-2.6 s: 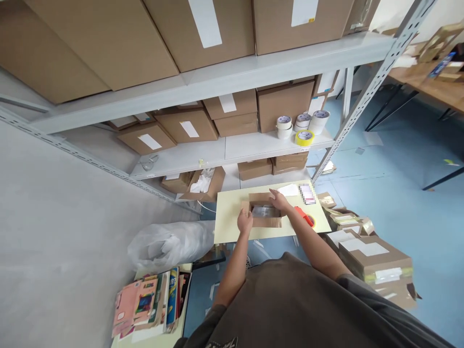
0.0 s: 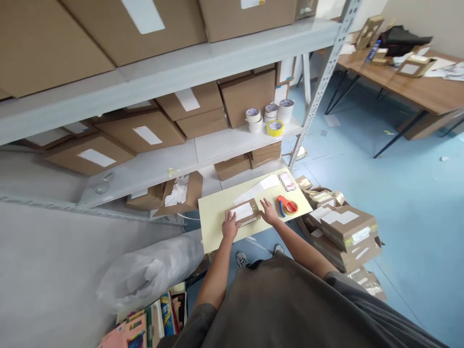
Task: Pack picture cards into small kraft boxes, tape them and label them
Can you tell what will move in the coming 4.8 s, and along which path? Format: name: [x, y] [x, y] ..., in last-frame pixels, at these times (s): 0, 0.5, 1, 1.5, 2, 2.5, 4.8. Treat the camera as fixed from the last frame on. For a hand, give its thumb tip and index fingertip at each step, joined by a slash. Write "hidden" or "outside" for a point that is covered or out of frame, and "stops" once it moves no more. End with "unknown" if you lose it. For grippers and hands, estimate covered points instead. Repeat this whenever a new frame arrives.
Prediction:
small kraft box: [244, 213] [245, 215] [245, 213] [244, 216] [242, 220] [238, 222] [245, 218]
orange and blue tape dispenser: [286, 205] [285, 203] [285, 203] [253, 209] [251, 217] [253, 219] [256, 211]
left hand: [240, 223]/[236, 213] [237, 224]/[236, 214] [237, 225]/[236, 214] [242, 226]/[240, 214] [238, 214]/[239, 211] [244, 213]/[245, 215] [228, 220]/[227, 220]
right hand: [261, 211]/[260, 201] [287, 204]/[288, 198] [283, 210]/[284, 207] [256, 213]/[258, 210] [252, 222]/[255, 219] [255, 225]/[257, 222] [256, 213]/[262, 211]

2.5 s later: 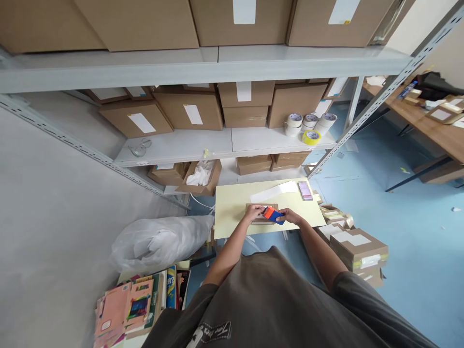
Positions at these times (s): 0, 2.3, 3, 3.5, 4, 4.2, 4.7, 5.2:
small kraft box: [261, 214] [260, 214] [273, 214] [262, 211] [246, 207] [249, 208] [264, 211] [243, 209]
orange and blue tape dispenser: [273, 215] [275, 208] [305, 213] [289, 210] [254, 203] [258, 203] [301, 214] [256, 209]
left hand: [267, 207]/[265, 210] [242, 212]/[240, 212] [263, 208]/[261, 210] [249, 205]/[247, 208] [243, 198]/[241, 200] [247, 198]/[244, 202] [259, 202]/[256, 206] [229, 203]/[229, 204]
right hand: [276, 221]/[276, 219] [275, 211]/[280, 210] [303, 215]/[310, 216] [288, 210]/[295, 214] [255, 205]/[262, 206] [259, 205]/[266, 207] [296, 214]/[305, 217] [258, 211]/[264, 212]

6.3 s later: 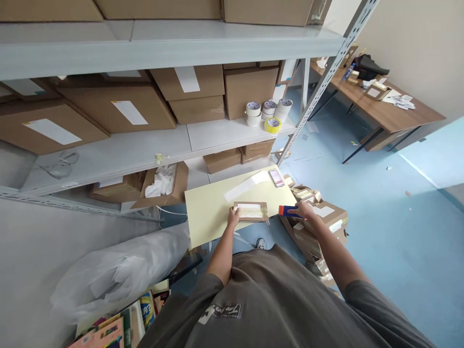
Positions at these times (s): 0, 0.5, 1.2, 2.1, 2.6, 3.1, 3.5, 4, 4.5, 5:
small kraft box: [250, 212] [230, 213] [229, 210] [228, 210] [225, 210] [211, 203] stops
orange and blue tape dispenser: [289, 211] [243, 208] [260, 206] [268, 199] stops
strip of white labels: [246, 186] [246, 186] [246, 186] [246, 186] [246, 186] [246, 186] [246, 186] [250, 183] [248, 183] [254, 176]
left hand: [239, 208]/[236, 207] [215, 206]/[214, 206] [219, 203]/[215, 202] [217, 205]/[212, 204] [214, 205]/[215, 208] [215, 215]/[203, 212] [211, 206]/[204, 201] [233, 190]/[230, 184] [235, 196]/[231, 195] [241, 173]/[242, 175]
right hand: [289, 211]/[295, 211] [241, 210]/[249, 209] [255, 208]/[263, 206] [267, 205]/[267, 201] [229, 206]/[230, 202] [221, 216]/[220, 209] [226, 211]/[228, 198] [242, 192]/[240, 182] [246, 200]/[241, 190] [250, 178]/[248, 180]

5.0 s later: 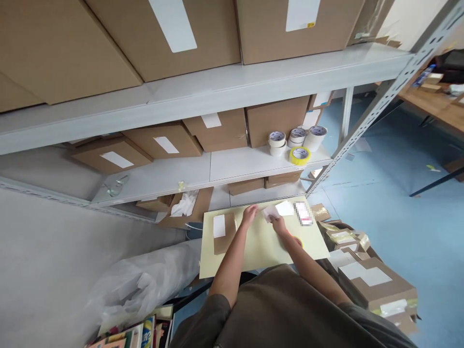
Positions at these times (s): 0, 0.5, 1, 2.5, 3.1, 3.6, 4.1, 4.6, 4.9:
strip of white labels: [274, 211] [285, 208] [273, 214] [279, 212] stops
white adhesive label: hidden hidden hidden [213, 224] [215, 225] [220, 222] [236, 231] [251, 229] [254, 229]
left hand: [259, 207]/[260, 207] [278, 217]/[277, 213] [273, 216]/[267, 216] [217, 233]/[219, 229] [219, 234]/[221, 230] [224, 231]/[220, 225] [239, 232]/[241, 231] [254, 231]/[253, 227] [257, 232]/[256, 228]
right hand: [268, 215]/[267, 215] [286, 212]/[284, 211] [288, 210]/[289, 211] [228, 229]/[230, 224] [227, 235]/[230, 237] [231, 234]/[233, 236] [239, 233]/[241, 236] [253, 231]/[253, 233] [257, 231]/[256, 233]

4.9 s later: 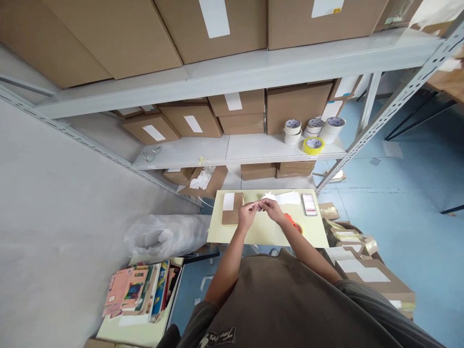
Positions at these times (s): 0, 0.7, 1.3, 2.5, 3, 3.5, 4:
white adhesive label: [257, 202] [259, 201] [256, 201] [239, 191] [203, 198] [170, 205] [211, 209]
label backing paper: hidden hidden hidden [255, 194] [223, 193] [190, 187] hidden
left hand: [259, 205]/[259, 202] [261, 204]/[261, 202] [258, 203]/[259, 202] [229, 190]/[232, 194] unknown
right hand: [259, 203]/[258, 206] [260, 203]/[259, 205] [258, 202]/[258, 206] [263, 196]/[267, 201] [221, 192]/[228, 192] [190, 184]/[196, 186] [211, 204]/[217, 208]

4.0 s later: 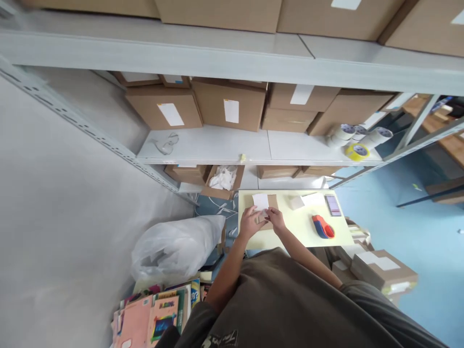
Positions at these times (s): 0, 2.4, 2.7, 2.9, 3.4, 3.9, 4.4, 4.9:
small kraft box: [265, 208] [253, 210] [265, 206] [291, 208] [396, 272] outside outside hidden
right hand: [264, 209]/[266, 213] [263, 221]/[262, 221] [272, 222]/[271, 220] [293, 226]/[293, 225] [396, 294]/[394, 286] outside outside outside

